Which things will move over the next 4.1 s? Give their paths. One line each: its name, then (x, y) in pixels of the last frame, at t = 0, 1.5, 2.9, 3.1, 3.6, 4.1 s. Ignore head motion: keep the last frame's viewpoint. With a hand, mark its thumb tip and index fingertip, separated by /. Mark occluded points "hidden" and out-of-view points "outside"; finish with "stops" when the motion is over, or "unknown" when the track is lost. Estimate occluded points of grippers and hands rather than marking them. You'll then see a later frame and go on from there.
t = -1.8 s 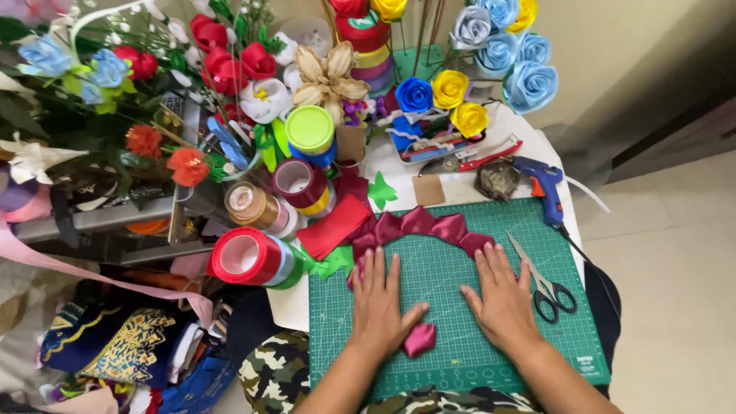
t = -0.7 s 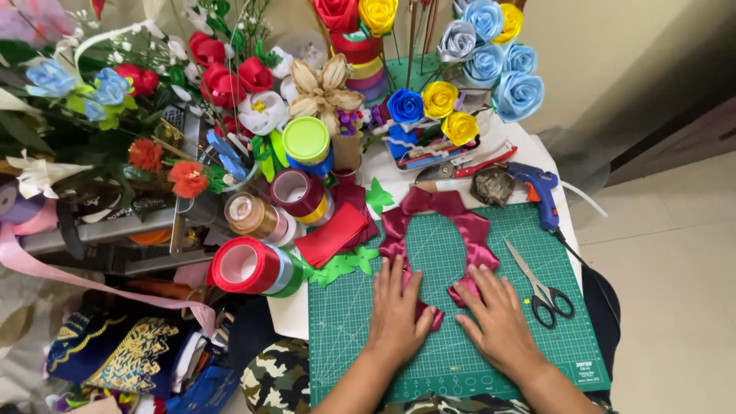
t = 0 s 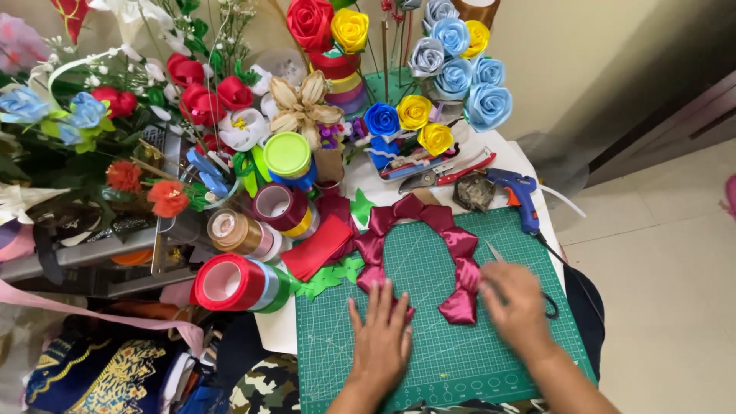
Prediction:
blue hot glue gun: (519, 187) (427, 293) (412, 294) (412, 295) (415, 298) (421, 305)
left hand: (411, 327)/(407, 292) (383, 326)/(369, 298) (376, 319)/(366, 296) stops
right hand: (480, 287)/(478, 273) (432, 312)/(444, 327) (418, 310)/(428, 311) (416, 311)/(431, 316) (419, 315)/(434, 319) (425, 322)/(436, 319)

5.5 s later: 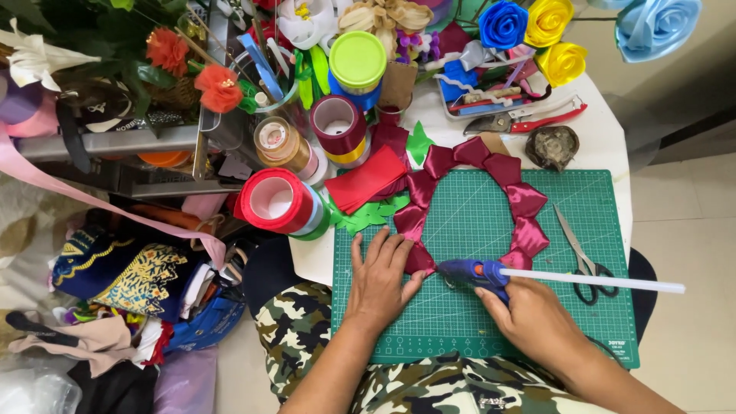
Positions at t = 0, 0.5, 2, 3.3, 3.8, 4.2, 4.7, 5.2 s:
maroon satin petal strip: (471, 152) (471, 152) (471, 152) (471, 152) (470, 157) (456, 172) stops
blue hot glue gun: (478, 275) (566, 211) (601, 158) stops
thin green floral wire: hidden hidden hidden (497, 272) (506, 285) (485, 290) stops
left hand: (427, 270)/(410, 240) (422, 273)/(410, 240) outside (405, 304)/(420, 298) (413, 275)/(417, 274) (387, 292)/(388, 289) (385, 299)/(387, 289) (387, 301)/(389, 293)
right hand: (480, 291)/(490, 301) (555, 229)/(559, 244) (637, 243)/(659, 230) (499, 282)/(487, 267) (506, 300)/(494, 285) (452, 298)/(440, 289) (443, 299)/(430, 289) (441, 300)/(429, 291)

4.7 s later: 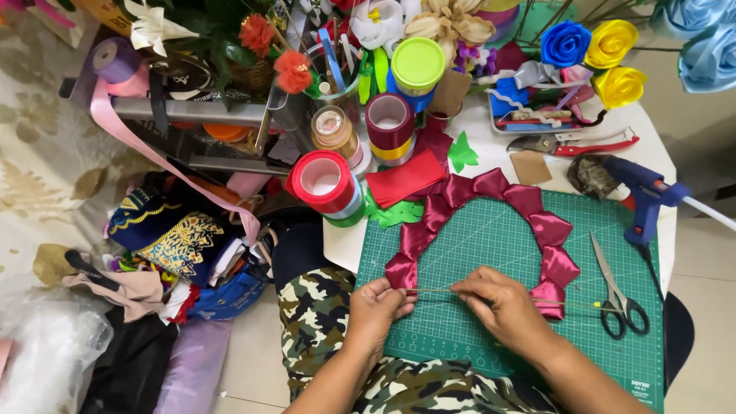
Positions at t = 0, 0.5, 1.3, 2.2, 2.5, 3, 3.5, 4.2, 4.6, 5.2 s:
left hand: (405, 292)/(408, 282) (407, 293)/(409, 286) (409, 293)/(405, 280) (410, 288)/(406, 280) (408, 286)/(405, 279) (403, 287)/(404, 284) (401, 286)/(392, 272) (399, 280)/(385, 270) (402, 277)/(387, 267) (396, 277)/(381, 268)
right hand: (462, 299)/(451, 288) (460, 300)/(450, 290) (454, 301)/(444, 292) (417, 294)/(418, 290) (415, 293)/(415, 288) (418, 291)/(416, 288) (411, 291)/(412, 286) (410, 285)/(414, 284) (418, 284)/(416, 278) (413, 286)/(413, 284)

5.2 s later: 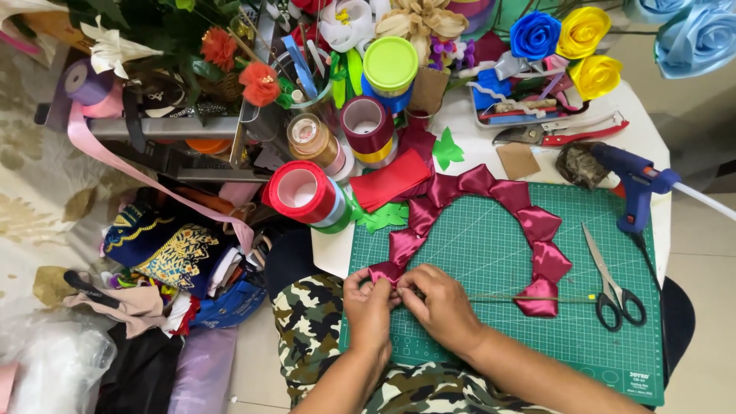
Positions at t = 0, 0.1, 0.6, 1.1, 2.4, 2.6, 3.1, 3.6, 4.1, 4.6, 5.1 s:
thin green floral wire: (501, 298) (501, 301) (500, 302) (496, 314) (497, 324) (494, 325) (493, 327) (493, 327) (493, 323) stops
left hand: (385, 281)/(371, 272) (385, 282)/(371, 272) (391, 290)/(371, 268) (389, 280)/(367, 268) (388, 270)/(392, 278) (386, 271)/(391, 280) (392, 279)/(398, 281) (390, 280)/(395, 285) (389, 276)/(388, 279) (393, 285)/(381, 268) (398, 286)/(395, 282)
right hand: (402, 290)/(402, 287) (402, 291)/(399, 288) (401, 285)/(414, 287) (406, 290)/(405, 280) (416, 300)/(411, 291) (417, 303)/(412, 295) (418, 297)/(412, 292) stops

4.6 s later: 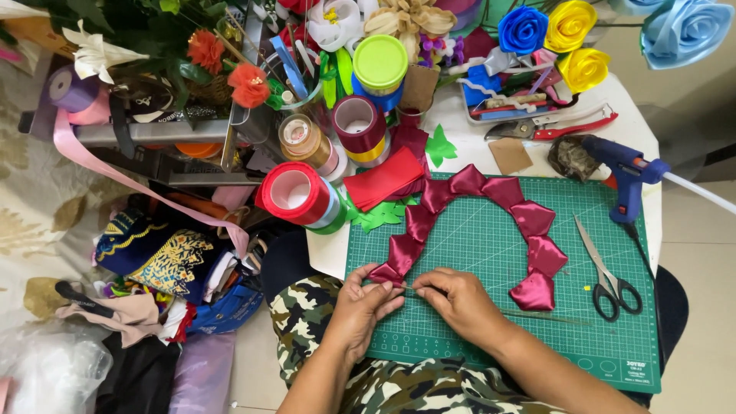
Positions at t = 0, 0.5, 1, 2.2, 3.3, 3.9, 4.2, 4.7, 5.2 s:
maroon satin petal strip: (467, 181) (466, 182) (465, 182) (464, 186) (472, 181) (530, 192) (542, 190) stops
left hand: (390, 284)/(378, 267) (395, 285)/(392, 281) (399, 287)/(394, 275) (402, 287)/(394, 276) (418, 271)/(411, 254) (444, 260)/(429, 242) (446, 247)/(433, 228) (430, 252)/(420, 227) (416, 248)/(405, 235)
right hand: (418, 293)/(410, 286) (419, 296)/(412, 287) (419, 293)/(413, 285) (416, 295)/(408, 289) (448, 275)/(442, 256) (498, 229)/(513, 203) (469, 285)/(470, 261) (469, 284)/(462, 264) (468, 283)/(462, 264)

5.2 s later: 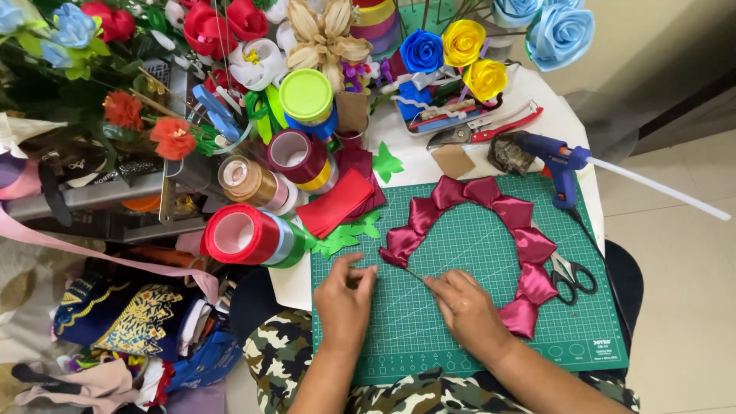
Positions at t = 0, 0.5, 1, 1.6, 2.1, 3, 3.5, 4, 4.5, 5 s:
blue hot glue gun: (557, 155) (557, 155) (557, 155) (557, 155) (505, 230) (451, 268) (458, 260) (464, 250) (471, 250) (572, 152)
thin green floral wire: (469, 312) (472, 314) (472, 312) (481, 324) (474, 321) (470, 319) (469, 318) (469, 318) (469, 319) (475, 323)
left hand: (375, 268)/(363, 257) (395, 273)/(402, 261) (395, 272)/(402, 260) (390, 278)/(399, 264) stops
right hand: (433, 293)/(423, 276) (433, 290)/(421, 271) (418, 275)/(406, 260) (548, 176)/(561, 165) (499, 247)/(496, 254) (451, 284)/(450, 278) (457, 276)/(456, 273) (463, 266)/(469, 272) (469, 264)/(474, 257) (558, 164)/(568, 174)

